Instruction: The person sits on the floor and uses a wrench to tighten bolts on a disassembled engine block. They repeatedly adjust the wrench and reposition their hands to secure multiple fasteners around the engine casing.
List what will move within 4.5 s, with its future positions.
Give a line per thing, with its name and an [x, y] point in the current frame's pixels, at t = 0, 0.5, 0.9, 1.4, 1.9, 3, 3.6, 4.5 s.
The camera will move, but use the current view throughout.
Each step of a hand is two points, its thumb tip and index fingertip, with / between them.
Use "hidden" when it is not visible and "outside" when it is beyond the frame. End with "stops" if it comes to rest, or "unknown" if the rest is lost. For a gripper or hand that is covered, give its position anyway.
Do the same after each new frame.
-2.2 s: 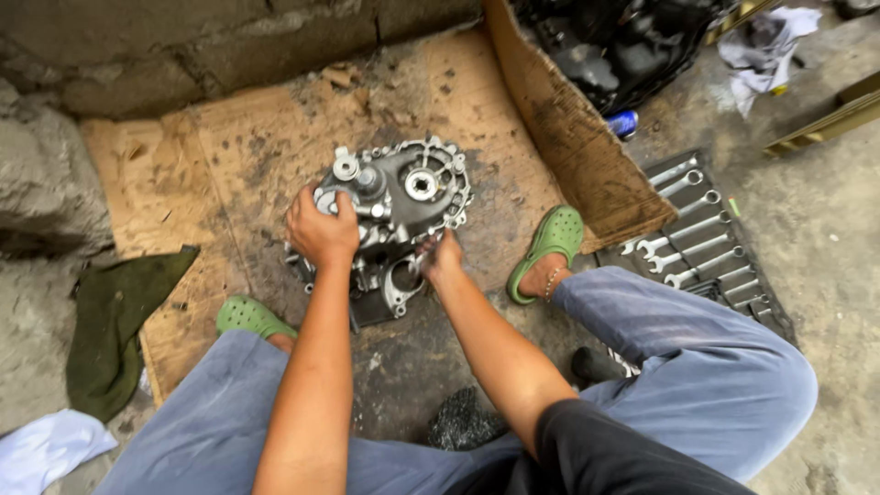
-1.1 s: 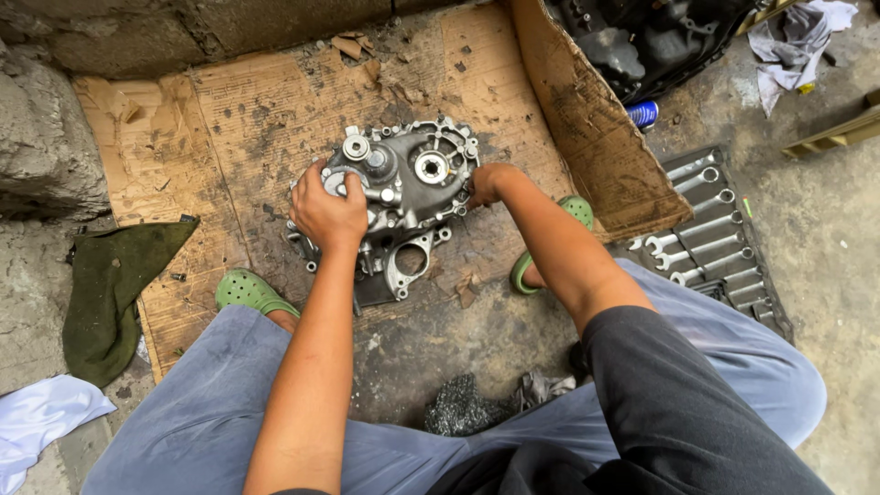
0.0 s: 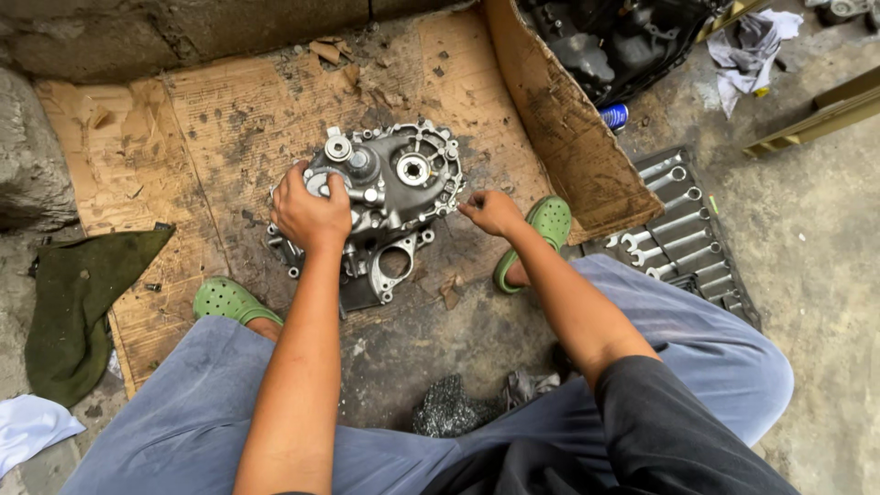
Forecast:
small silver combination wrench: [470, 205] [459, 200] [438, 252] [461, 203] [456, 200] [463, 205] stops
right hand: [450, 206]/[463, 210] [444, 215]/[459, 212] [440, 205]/[437, 215] [440, 195]/[449, 201] [444, 214]/[454, 207] [444, 210]/[456, 212] [438, 214]/[447, 223] [443, 215]/[460, 220]

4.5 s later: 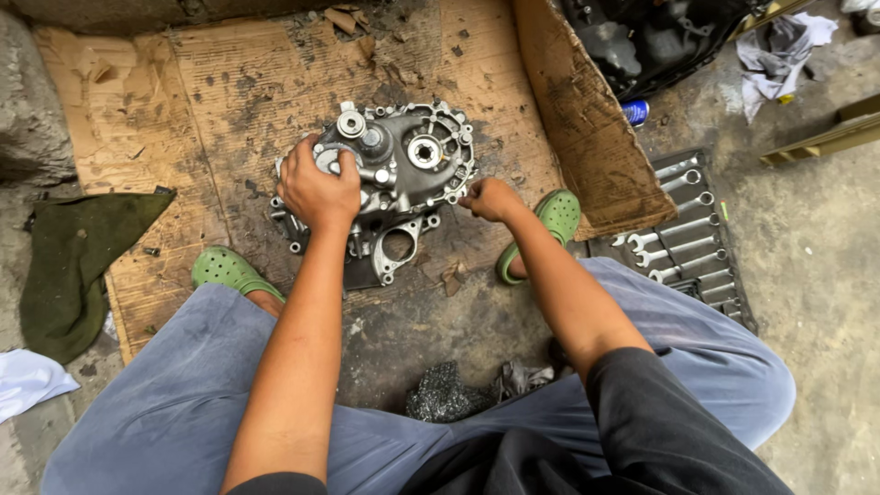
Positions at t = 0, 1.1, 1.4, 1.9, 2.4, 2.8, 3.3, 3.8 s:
small silver combination wrench: [472, 195] [428, 210] [482, 198] [477, 183] [432, 233] [476, 204] [478, 182] [437, 237]
right hand: [452, 199]/[469, 205] [443, 175]/[432, 178] [460, 197]/[467, 200] [453, 199]/[479, 190] [448, 196]/[432, 212] [470, 184]/[466, 190] [455, 199]/[474, 200] [448, 198]/[435, 212]

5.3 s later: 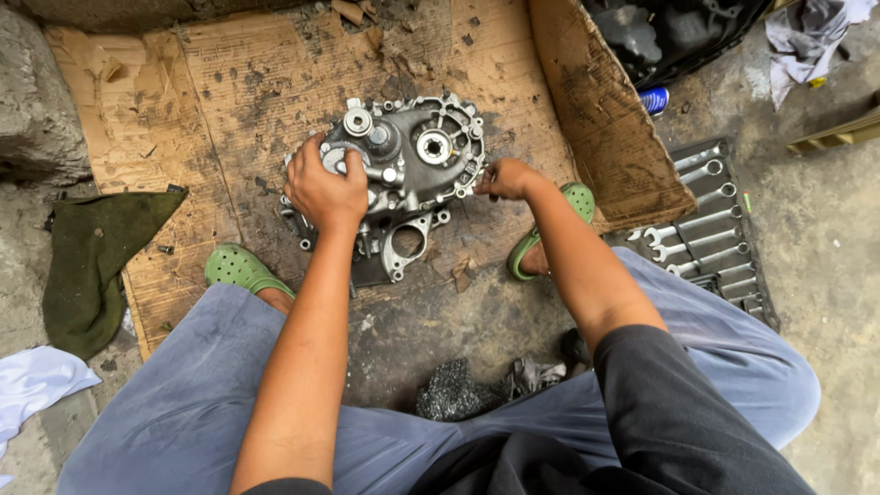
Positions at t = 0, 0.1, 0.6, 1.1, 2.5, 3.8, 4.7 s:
small silver combination wrench: [488, 177] [491, 182] [487, 176] [449, 233] [445, 235] [487, 208] [493, 196]
right hand: [467, 195]/[485, 195] [466, 192]/[485, 194] [468, 194]/[487, 190] [457, 187]/[443, 200] [457, 188]/[445, 206] [469, 201]/[481, 220] [471, 182]/[479, 203]

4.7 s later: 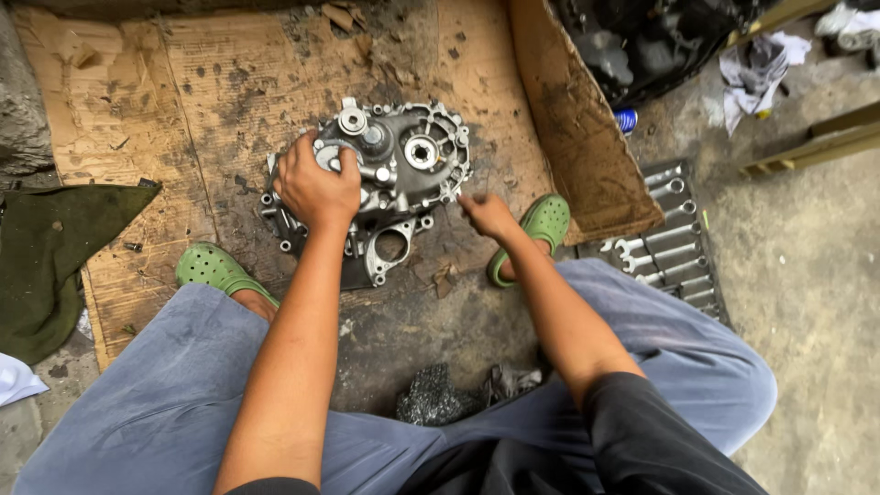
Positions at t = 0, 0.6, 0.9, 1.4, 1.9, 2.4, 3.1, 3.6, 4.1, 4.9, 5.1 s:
small silver combination wrench: [476, 203] [476, 196] [475, 226] [428, 237] [481, 197] [476, 190] [469, 206] [467, 217] [465, 221] [478, 207] [475, 200]
right hand: [455, 189]/[462, 210] [455, 205]/[484, 210] [453, 208]/[460, 233] [445, 204]/[427, 214] [457, 195]/[471, 207] [457, 203]/[481, 204] [453, 211]/[481, 209] [454, 214]/[478, 221] [453, 216]/[473, 228] [460, 203]/[479, 212] [460, 205]/[479, 207]

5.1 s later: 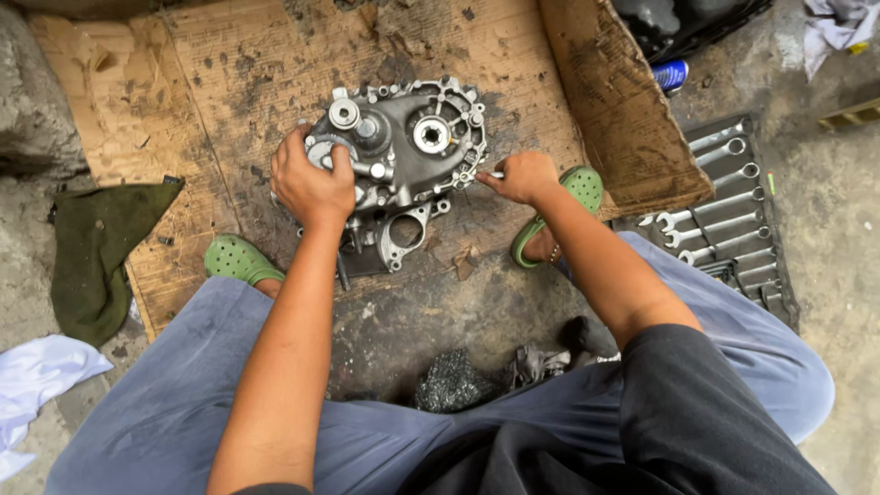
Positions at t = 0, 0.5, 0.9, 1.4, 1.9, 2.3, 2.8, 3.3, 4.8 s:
small silver combination wrench: [494, 175] [480, 181] [492, 177] [486, 178] [484, 181] [488, 178] [467, 197] [460, 183] [447, 185]
right hand: [476, 182]/[499, 181] [461, 193]/[484, 184] [474, 187]/[496, 179] [469, 189]/[510, 190] [469, 191]/[501, 180] [470, 179]/[495, 172] [448, 199]/[462, 190] [442, 194]/[459, 184] [435, 193]/[447, 187]

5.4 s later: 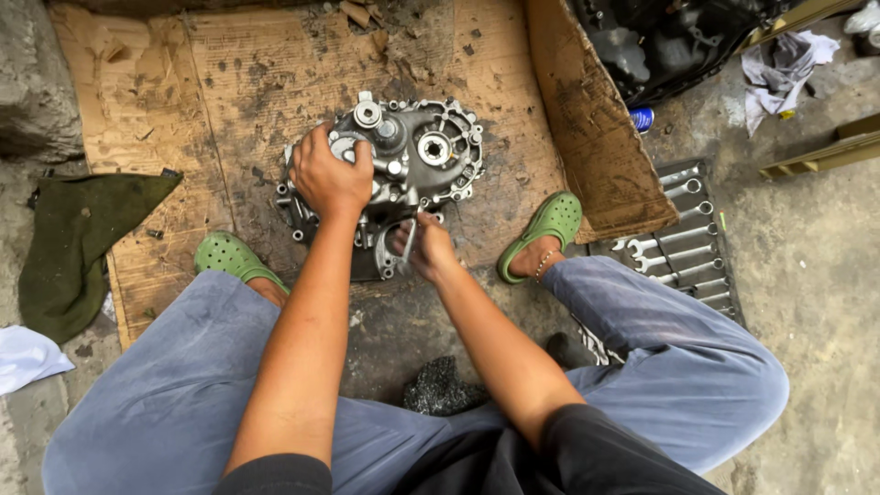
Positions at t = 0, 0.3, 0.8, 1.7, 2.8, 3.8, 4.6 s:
small silver combination wrench: [408, 241] [446, 212] [439, 210] [455, 234] [435, 204] [399, 229] [438, 195]
right hand: [414, 206]/[408, 208] [429, 210]/[436, 214] [421, 209]/[429, 213] [439, 231]/[444, 232] [422, 205]/[434, 208] [418, 188]/[406, 197] [424, 204]/[438, 201]

